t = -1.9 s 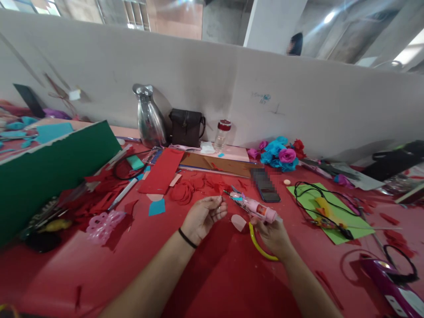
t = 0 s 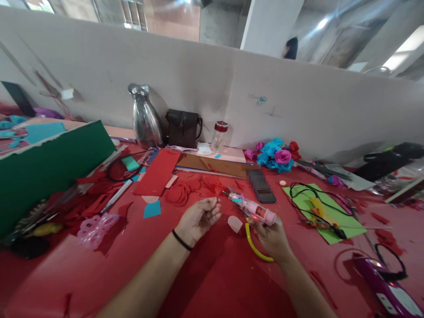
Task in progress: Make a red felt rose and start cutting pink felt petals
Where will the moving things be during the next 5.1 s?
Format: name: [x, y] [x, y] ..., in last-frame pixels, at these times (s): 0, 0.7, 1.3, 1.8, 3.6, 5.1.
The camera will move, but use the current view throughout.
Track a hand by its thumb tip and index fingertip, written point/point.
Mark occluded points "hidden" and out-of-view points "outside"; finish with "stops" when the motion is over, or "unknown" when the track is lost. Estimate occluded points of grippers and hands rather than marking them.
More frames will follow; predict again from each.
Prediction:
pink hot glue gun: [256, 210] [252, 211] [264, 217] [302, 246] [306, 247] [306, 247]
red felt rose: [217, 190] [219, 192] [217, 189] [187, 171] [204, 183] [215, 189]
left hand: [216, 206]/[215, 201] [218, 206]/[216, 203] [217, 204]/[216, 202] [197, 183]/[190, 184] [213, 195]/[204, 197] [220, 204]/[216, 199]
right hand: [246, 217]/[245, 219] [243, 219]/[243, 220] [258, 226]/[257, 231] [312, 252]/[303, 243] [224, 198]/[228, 197] [219, 198]/[220, 198]

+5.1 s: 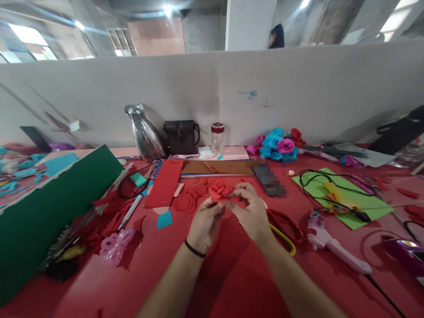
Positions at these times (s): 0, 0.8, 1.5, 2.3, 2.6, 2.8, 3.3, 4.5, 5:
left hand: [227, 205]/[222, 201] [228, 201]/[228, 199] [225, 203]/[228, 203] [231, 205]/[229, 209] [227, 199]/[225, 202] [230, 201]/[228, 203] [228, 202]/[223, 204] [225, 199]/[218, 202] [222, 197]/[218, 196]
right hand: [224, 199]/[226, 200] [225, 200]/[234, 202] [228, 201]/[228, 196] [226, 200]/[226, 193] [236, 200]/[237, 193] [239, 199]/[241, 188] [237, 200]/[239, 197] [253, 197]/[244, 205] [321, 234]/[320, 226]

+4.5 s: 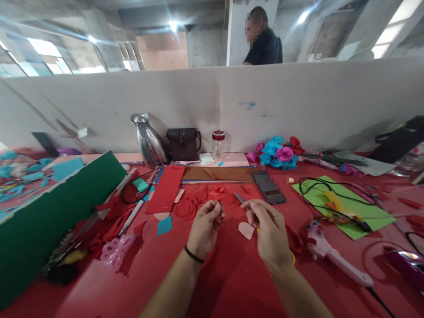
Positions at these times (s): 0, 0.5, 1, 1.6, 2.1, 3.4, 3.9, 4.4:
pink hot glue gun: [322, 246] [319, 242] [320, 244] [288, 221] [274, 235] [260, 234] [286, 234] [309, 234]
red felt rose: [216, 195] [212, 197] [216, 197] [224, 201] [233, 210] [233, 210] [232, 208] [223, 196]
left hand: [224, 205]/[218, 209] [222, 204]/[218, 202] [222, 205]/[217, 205] [226, 210]/[223, 212] [232, 217]/[230, 221] [232, 217]/[231, 222] [230, 215]/[229, 219] [225, 207]/[222, 208]
right hand: [251, 204]/[243, 212] [321, 243]/[320, 235] [330, 256]/[326, 240] [278, 227]/[281, 238] [266, 243]/[265, 239] [255, 238]/[257, 237] unknown

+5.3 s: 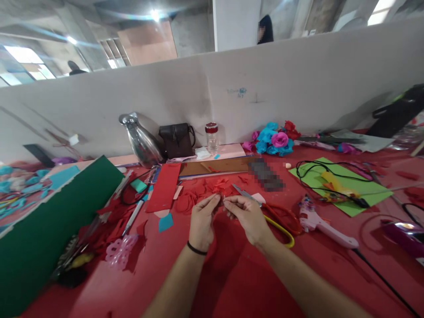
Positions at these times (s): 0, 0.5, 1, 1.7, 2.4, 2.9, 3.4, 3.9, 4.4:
red felt rose: [221, 189] [220, 191] [219, 193] [222, 192] [231, 191] [228, 193] [221, 189] [219, 192] [218, 192]
left hand: [222, 198]/[221, 197] [223, 199]/[222, 204] [222, 198]/[220, 204] [226, 201]/[220, 201] [210, 197]/[215, 202] [216, 206]/[217, 202] [227, 201]/[224, 200] stops
right hand: [223, 203]/[223, 203] [223, 208]/[221, 210] [224, 213]/[220, 212] [225, 207]/[224, 211] [230, 203]/[228, 205] [230, 204]/[227, 205] [225, 207]/[223, 208] [224, 211]/[221, 211] [222, 212]/[219, 211]

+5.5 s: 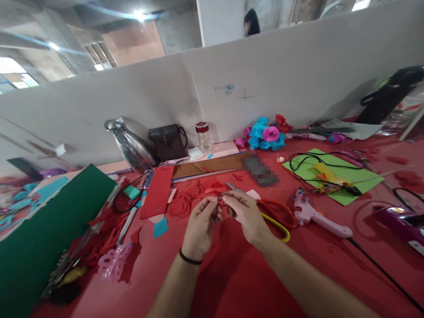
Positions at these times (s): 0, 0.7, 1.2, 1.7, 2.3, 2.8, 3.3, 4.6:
pink hot glue gun: [309, 213] [309, 213] [309, 213] [321, 200] [268, 219] [265, 216] [265, 216] [262, 219]
left hand: [219, 200]/[218, 203] [224, 202]/[223, 207] [215, 200]/[212, 204] [208, 200]/[212, 198] [213, 204]/[216, 200] stops
right hand: [222, 198]/[221, 200] [223, 199]/[225, 204] [314, 219]/[308, 204] [312, 210]/[312, 206] [256, 228]/[260, 233] [254, 225]/[255, 225] [253, 225]/[257, 227] [251, 228]/[254, 231]

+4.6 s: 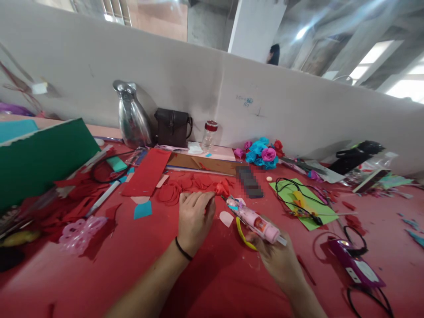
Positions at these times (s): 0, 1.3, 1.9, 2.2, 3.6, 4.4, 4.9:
pink hot glue gun: [256, 223] [255, 223] [249, 222] [250, 226] [279, 225] [293, 229] [293, 229]
red felt rose: [223, 188] [224, 189] [224, 190] [224, 191] [206, 189] [208, 195] [214, 196]
left hand: [211, 199]/[215, 198] [212, 200]/[216, 199] [215, 201]/[217, 202] [216, 202]/[218, 200] [204, 193]/[203, 188] [214, 203]/[211, 194] [217, 203]/[214, 194]
right hand: [245, 228]/[244, 232] [244, 228]/[243, 231] [240, 228]/[243, 231] [243, 232]/[248, 238] [284, 231]/[281, 226] [229, 194]/[225, 196] [228, 201]/[229, 207]

